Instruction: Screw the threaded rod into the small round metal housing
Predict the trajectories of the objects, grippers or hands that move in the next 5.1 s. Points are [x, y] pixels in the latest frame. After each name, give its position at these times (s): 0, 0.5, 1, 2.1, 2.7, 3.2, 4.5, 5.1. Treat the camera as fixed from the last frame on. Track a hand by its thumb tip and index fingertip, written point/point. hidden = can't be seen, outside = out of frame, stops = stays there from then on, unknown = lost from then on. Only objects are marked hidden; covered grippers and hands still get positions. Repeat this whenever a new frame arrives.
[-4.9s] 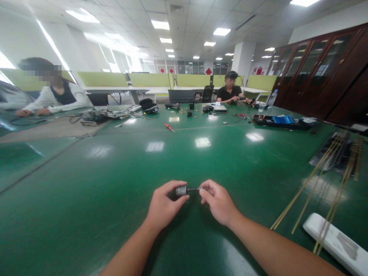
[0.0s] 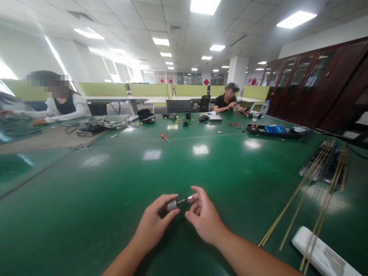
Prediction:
round metal housing with threaded rod: [175, 204] [182, 208] [180, 207] [181, 207] [180, 206] [180, 206] [178, 204] [178, 204]
left hand: [178, 209]/[178, 197] [181, 214]/[182, 205] [181, 214]/[181, 204] [181, 212]/[181, 202] [180, 213]/[181, 202] [180, 212]/[180, 201] [179, 211]/[178, 200] [179, 210]/[178, 199]
right hand: [188, 215]/[191, 190] [188, 214]/[186, 203] [187, 211]/[184, 207] [187, 212]/[186, 208] [187, 210]/[186, 207] [187, 209]/[186, 207] [189, 206]/[188, 205] [190, 204]/[189, 205]

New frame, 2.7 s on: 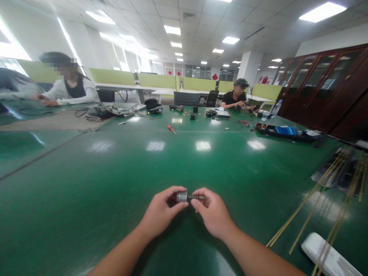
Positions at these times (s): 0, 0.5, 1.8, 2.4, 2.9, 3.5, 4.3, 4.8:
left hand: [186, 203]/[186, 193] [186, 203]/[185, 192] [185, 202]/[184, 190] [185, 200]/[184, 189] [185, 200]/[183, 189] [184, 199]/[183, 189] [183, 198]/[182, 187] [182, 197]/[181, 186]
right hand: [193, 201]/[192, 199] [193, 201]/[192, 198] [195, 197]/[194, 197] [196, 196]/[195, 196] [196, 195]/[196, 197] [197, 193]/[196, 196] stops

